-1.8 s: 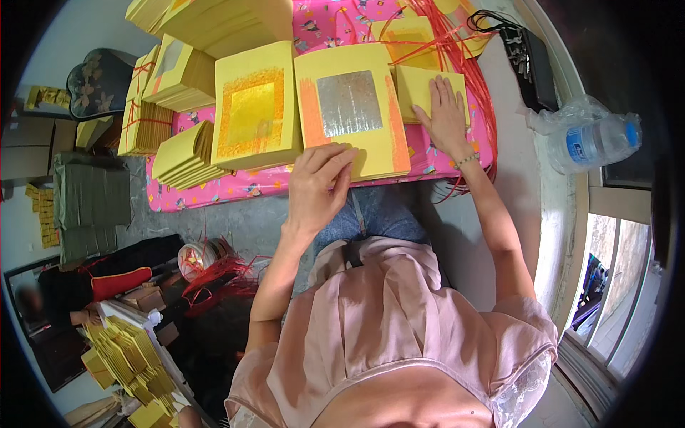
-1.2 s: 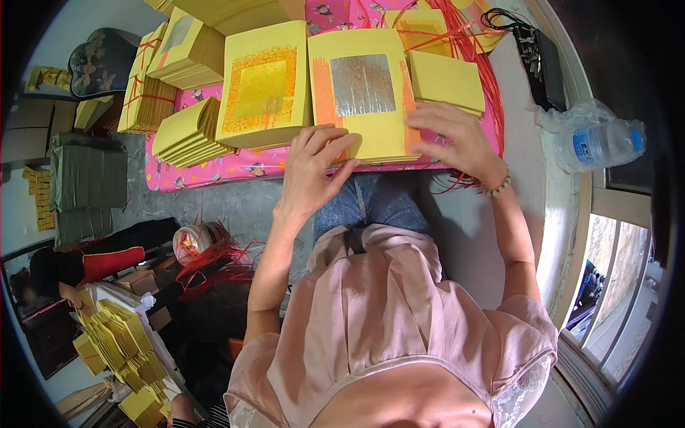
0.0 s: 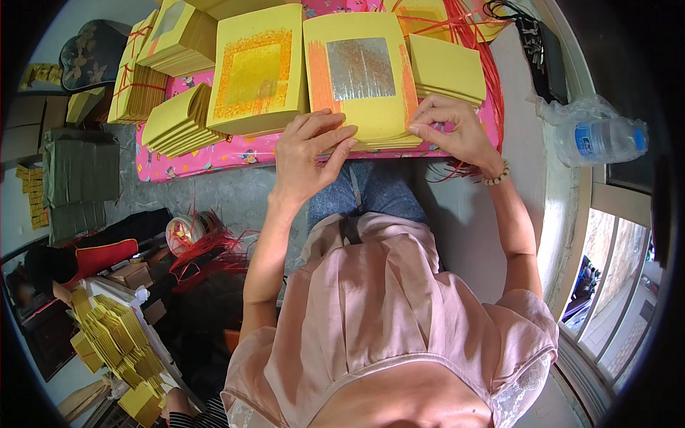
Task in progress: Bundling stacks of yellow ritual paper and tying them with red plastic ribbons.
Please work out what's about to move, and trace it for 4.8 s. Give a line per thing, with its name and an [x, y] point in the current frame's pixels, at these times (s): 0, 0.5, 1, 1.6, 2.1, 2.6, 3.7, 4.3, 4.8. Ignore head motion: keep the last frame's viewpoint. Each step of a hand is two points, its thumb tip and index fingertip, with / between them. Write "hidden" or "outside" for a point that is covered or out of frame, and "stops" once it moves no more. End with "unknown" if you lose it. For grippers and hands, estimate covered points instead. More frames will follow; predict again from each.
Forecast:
yellow paper sheets with silver foil: [360, 77] [360, 77] [359, 73] [360, 42] [359, 41] [360, 40] [359, 43] [352, 41] [353, 38]
left hand: [348, 141]/[350, 128] [351, 141]/[351, 130] [347, 128]/[344, 117] [384, 107]/[381, 57] [385, 80]/[376, 35] [386, 75]/[374, 30] [388, 94]/[375, 49] [385, 94]/[372, 52] [385, 99]/[364, 51]
right hand: [416, 133]/[415, 131] [415, 132]/[415, 132] [409, 132]/[411, 114] [392, 29]/[396, 33] [352, 10]/[352, 7] [350, 16]/[348, 13] [348, 20]/[345, 14] [377, 64]/[373, 38] [379, 98]/[375, 53]

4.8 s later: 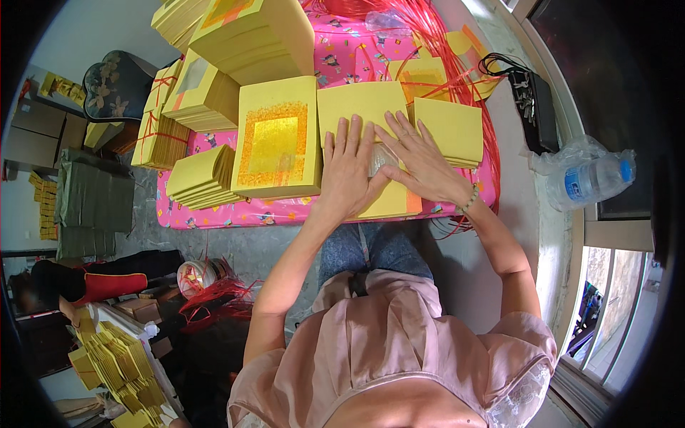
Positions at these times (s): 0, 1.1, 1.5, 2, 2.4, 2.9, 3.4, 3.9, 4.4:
yellow paper sheets with silver foil: [362, 110] [365, 113] [370, 120] [424, 124] [445, 125] [443, 130] [441, 134] [438, 133] [446, 134]
left hand: [390, 170]/[372, 125] [360, 140]/[349, 139] [349, 138]/[343, 132] [392, 149]/[387, 126] [408, 164]/[408, 141] [433, 172]/[434, 151] [430, 175]/[430, 158] [445, 185]/[446, 171] [360, 219]/[357, 191]
right hand: [385, 170]/[381, 127] [395, 141]/[388, 126] [408, 149]/[404, 129] [459, 137]/[456, 123] [471, 135]/[470, 133] [466, 139]/[466, 137] [462, 139]/[474, 120] [446, 145]/[446, 123] [416, 201]/[414, 172]

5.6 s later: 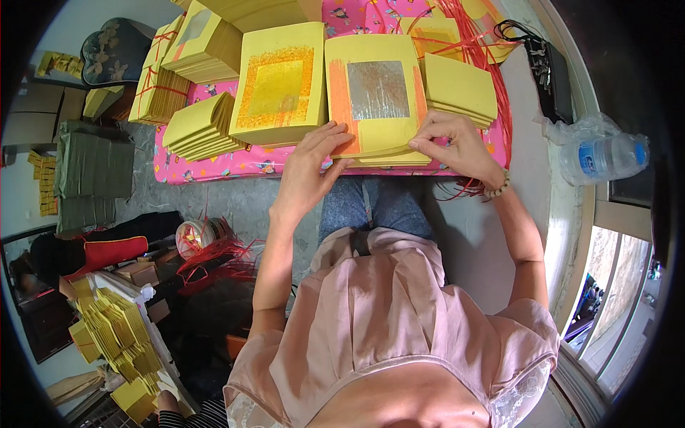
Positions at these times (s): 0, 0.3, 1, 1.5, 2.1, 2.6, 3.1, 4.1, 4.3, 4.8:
right hand: [417, 146]/[417, 144] [415, 143]/[419, 143] [415, 139]/[421, 145] [413, 139]/[420, 144] [416, 162]/[421, 145] [423, 156]/[425, 145] [438, 161]/[431, 137] [439, 161]/[430, 138] [437, 160]/[429, 138] [436, 153]/[431, 139]

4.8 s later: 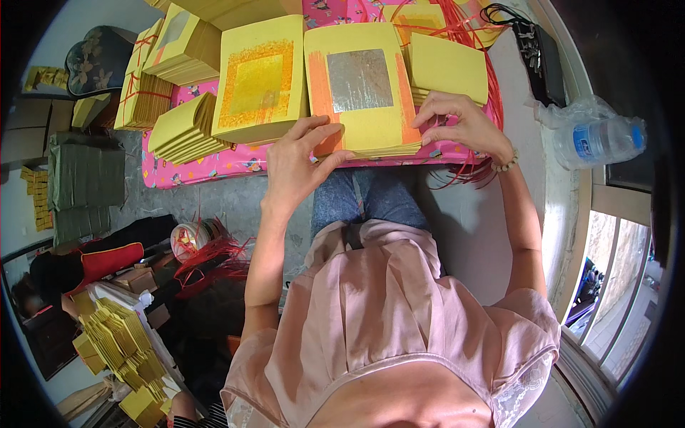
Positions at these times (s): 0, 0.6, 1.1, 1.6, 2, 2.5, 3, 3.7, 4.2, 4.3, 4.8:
yellow paper sheets with silver foil: [360, 86] [359, 86] [356, 78] [350, 62] [353, 45] stops
right hand: [424, 142]/[419, 127] [409, 118]/[408, 118] [406, 124]/[408, 85] [380, 78]/[384, 71] [361, 23]/[368, 22] [344, 25]/[345, 25] [345, 29]/[345, 26] [356, 30]/[353, 22] [374, 114]/[377, 63] [372, 119]/[374, 64] unknown

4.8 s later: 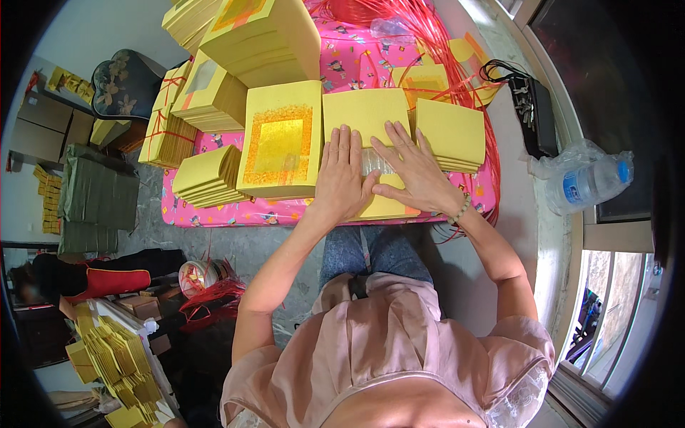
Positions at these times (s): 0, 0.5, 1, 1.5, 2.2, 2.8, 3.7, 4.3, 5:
yellow paper sheets with silver foil: [366, 118] [365, 116] [366, 109] [437, 109] [446, 134] [441, 137] [446, 131] stops
left hand: [375, 171]/[354, 132] [369, 163]/[351, 127] [354, 134]/[367, 107] [424, 153]/[447, 128] [443, 184]/[449, 154] [440, 182]/[439, 156] [354, 220]/[354, 192] [349, 219]/[350, 193] [350, 217]/[347, 192]

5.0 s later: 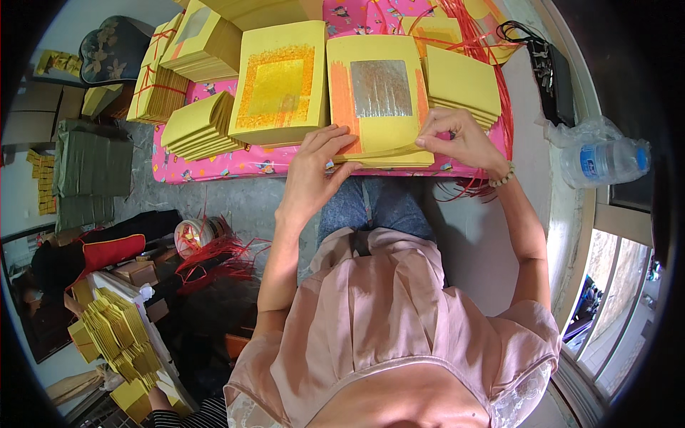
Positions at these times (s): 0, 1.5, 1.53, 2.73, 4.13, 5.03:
yellow paper sheets with silver foil: [379, 94] [379, 93] [379, 94] [379, 90] [376, 61] [376, 62]
left hand: [354, 165]/[351, 137] [350, 159]/[351, 134] [350, 159]/[351, 135] [354, 140]/[352, 125] [397, 101]/[386, 56] [401, 106]/[390, 61]
right hand: [421, 145]/[424, 145] [420, 141]/[429, 145] [420, 141]/[429, 145] [420, 138]/[419, 123] [365, 40]/[370, 38] [363, 43]/[362, 36]

